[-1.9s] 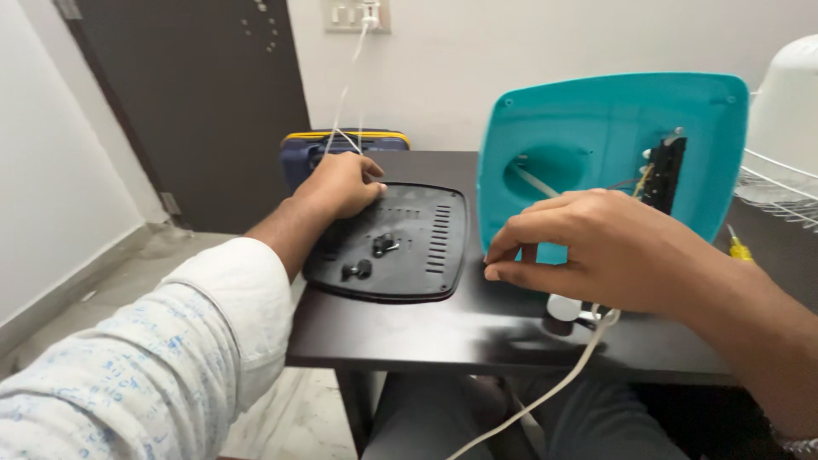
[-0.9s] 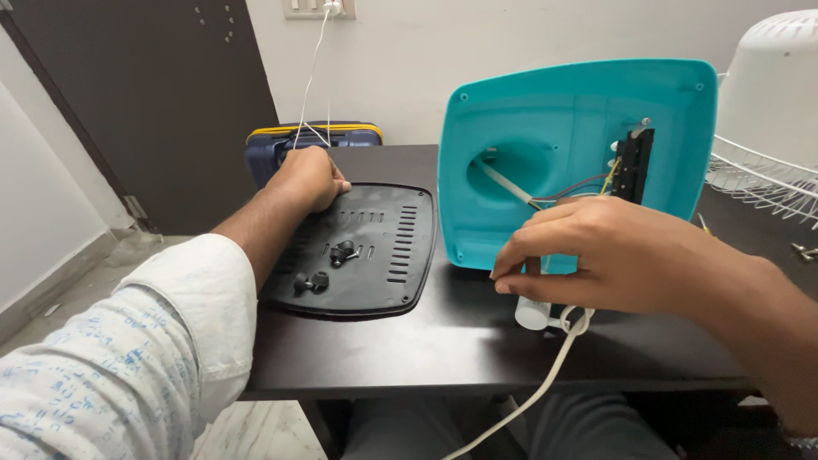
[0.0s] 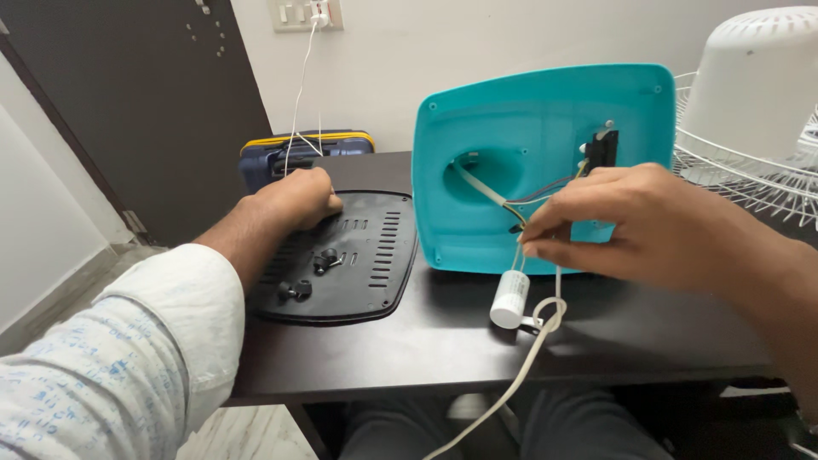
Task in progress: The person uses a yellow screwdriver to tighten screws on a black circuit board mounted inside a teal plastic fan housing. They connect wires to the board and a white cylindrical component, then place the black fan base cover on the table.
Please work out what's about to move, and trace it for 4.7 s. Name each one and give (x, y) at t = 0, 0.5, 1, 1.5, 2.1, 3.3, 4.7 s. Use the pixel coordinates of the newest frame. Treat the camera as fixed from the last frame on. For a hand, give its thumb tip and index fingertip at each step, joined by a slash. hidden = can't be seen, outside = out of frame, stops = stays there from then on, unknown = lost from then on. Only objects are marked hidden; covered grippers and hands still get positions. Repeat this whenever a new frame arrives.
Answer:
small metal screw: hidden hidden (656, 135) (655, 162) (614, 205) (606, 227) (612, 223)
left hand: (334, 204)/(319, 205) (402, 92)/(384, 83) (673, 170)/(651, 130) (664, 181)/(679, 116) (601, 173)/(623, 120) (573, 219)/(603, 104) (595, 217)/(627, 98)
right hand: (540, 261)/(525, 243) (608, 142)/(601, 132) (697, 124)/(643, 152) (675, 168)/(650, 165) (636, 214)/(630, 206) (617, 233)/(613, 223) (626, 231)/(622, 222)

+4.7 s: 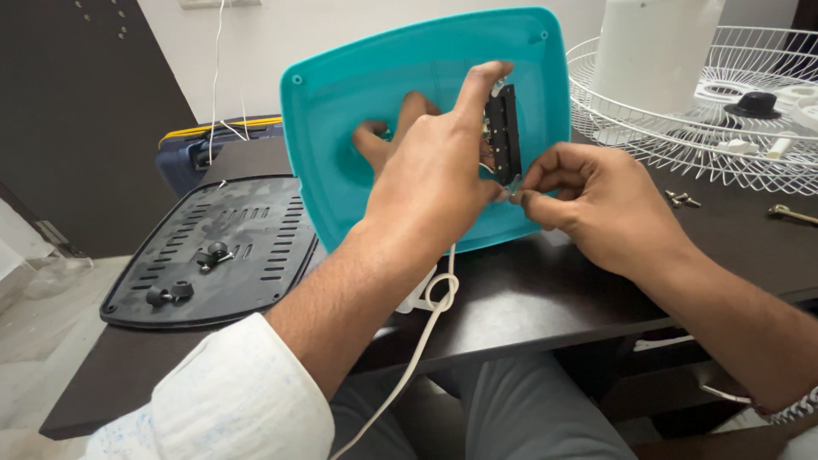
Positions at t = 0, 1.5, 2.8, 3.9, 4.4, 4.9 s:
small metal screw: (515, 197) (513, 201) (509, 191) (505, 187) (501, 187) hidden
left hand: (495, 192)/(507, 60) (501, 197)/(508, 61) (481, 189)/(496, 66) (495, 202)/(495, 62) (494, 205)/(496, 64) (495, 196)/(517, 105)
right hand: (528, 203)/(525, 195) (525, 201)/(517, 199) (515, 201)/(537, 183) (521, 185)/(549, 183) (517, 186)/(545, 182) (509, 191)/(522, 169)

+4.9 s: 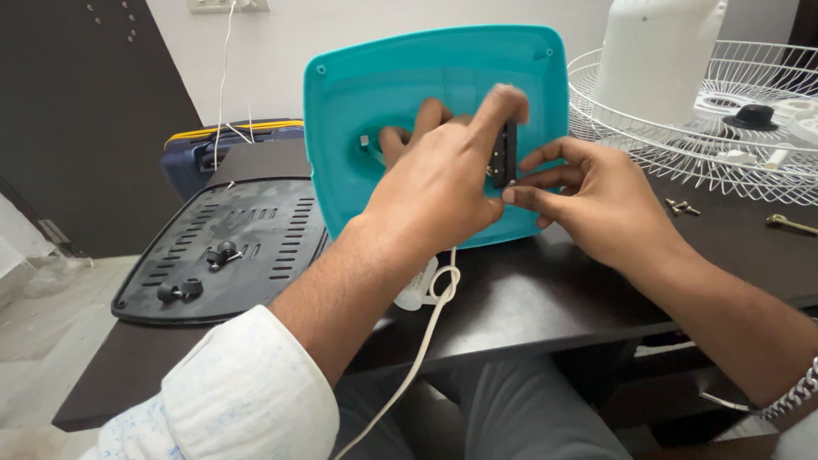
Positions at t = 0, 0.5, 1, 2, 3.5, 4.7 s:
yellow screwdriver: hidden hidden (588, 215) (598, 183) (578, 218) (546, 197)
left hand: (497, 200)/(519, 112) (500, 211)/(504, 192) (499, 205)/(504, 190) stops
right hand: (510, 195)/(523, 174) (516, 192)/(537, 190) (549, 166)/(589, 168) (597, 202)/(615, 187) (555, 216)/(580, 211) (576, 218)/(567, 200)

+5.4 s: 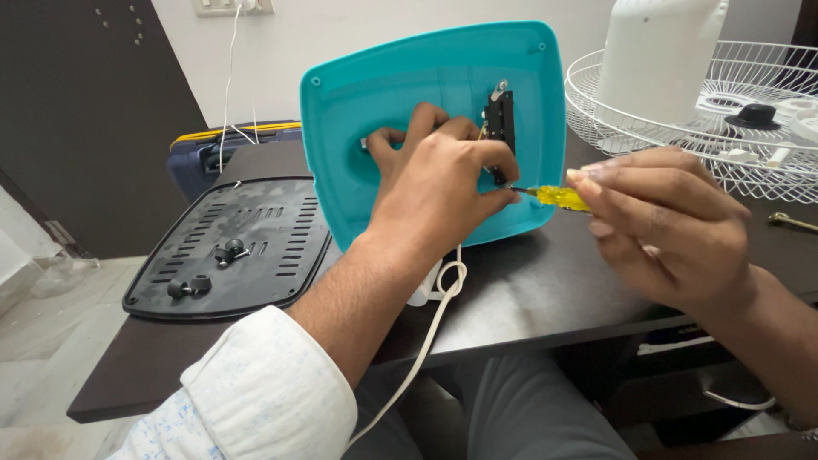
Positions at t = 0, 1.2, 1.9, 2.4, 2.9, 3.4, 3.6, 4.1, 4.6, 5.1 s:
yellow screwdriver: (560, 197) (551, 210) (555, 210) (549, 208) (557, 214) (582, 212) (587, 208) (575, 211) (563, 217) (565, 213)
left hand: (514, 206)/(508, 181) (511, 212)/(510, 186) (508, 209)/(510, 192) (511, 208)/(509, 188) (509, 207)/(509, 188) (510, 196)/(499, 109) (497, 139)/(481, 84) (444, 67)/outside (437, 45)/(429, 36) (432, 45)/(427, 33)
right hand: (586, 217)/(577, 192) (567, 246)/(589, 222) (567, 248)/(583, 225) (574, 248)/(571, 215) (556, 260)/(590, 229) (575, 237)/(594, 210) (574, 231)/(588, 203) (567, 233)/(561, 194) (548, 221)/(538, 200) (549, 229)/(552, 204)

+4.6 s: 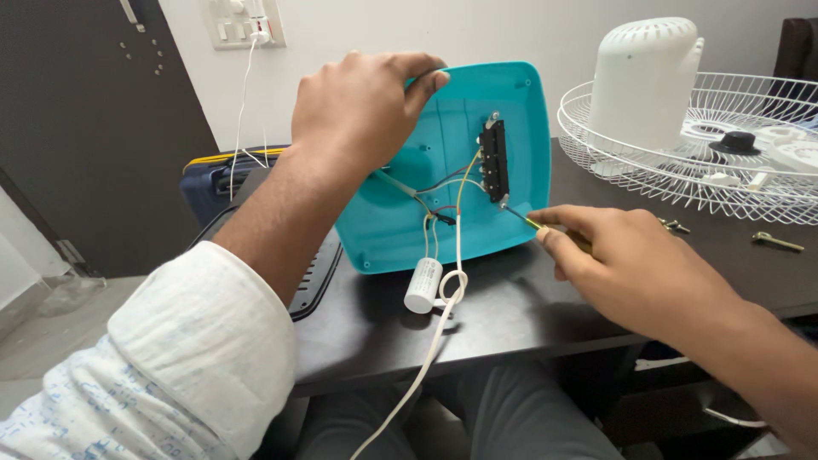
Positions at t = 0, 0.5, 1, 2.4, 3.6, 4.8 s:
yellow screwdriver: (557, 231) (559, 227) (560, 226) (571, 229) (574, 243) (584, 248)
left hand: (443, 77)/(435, 69) (438, 77)/(432, 66) (437, 78)/(430, 64) (592, 290)/(605, 205) (579, 252)/(592, 232) (572, 241)/(609, 223)
right hand: (543, 235)/(534, 216) (544, 242)/(547, 219) (558, 241)/(565, 217) (587, 177)/(543, 210) (537, 204)/(532, 194) (549, 208)/(534, 198)

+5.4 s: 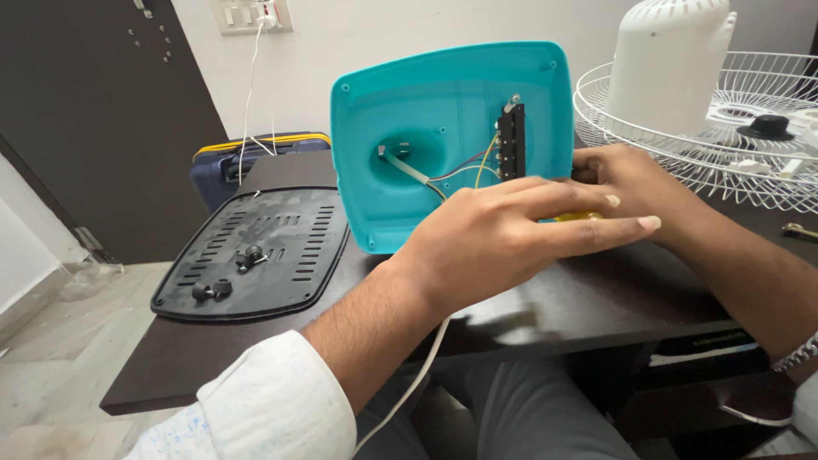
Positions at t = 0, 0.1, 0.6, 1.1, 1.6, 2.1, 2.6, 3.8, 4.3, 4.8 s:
yellow screwdriver: (571, 217) (571, 222) (571, 225) (567, 230) (564, 232) (564, 230) (563, 228) (534, 216) (557, 187) (582, 125)
left hand: (557, 226)/(652, 220) (567, 236)/(654, 229) (573, 225)/(671, 214) (579, 247)/(653, 243) (582, 246)/(622, 243) (555, 247)/(628, 229) (561, 255)/(637, 247) (565, 236)/(608, 225) (585, 209)/(583, 172) (433, 35)/outside
right hand: (553, 196)/(541, 182) (547, 192)/(545, 182) (543, 180)/(543, 185) (554, 198)/(537, 181) (552, 191)/(542, 187) (546, 186)/(541, 184) (555, 199)/(548, 187) (543, 188)/(548, 189) (597, 134)/(583, 119) (556, 166)/(557, 179)

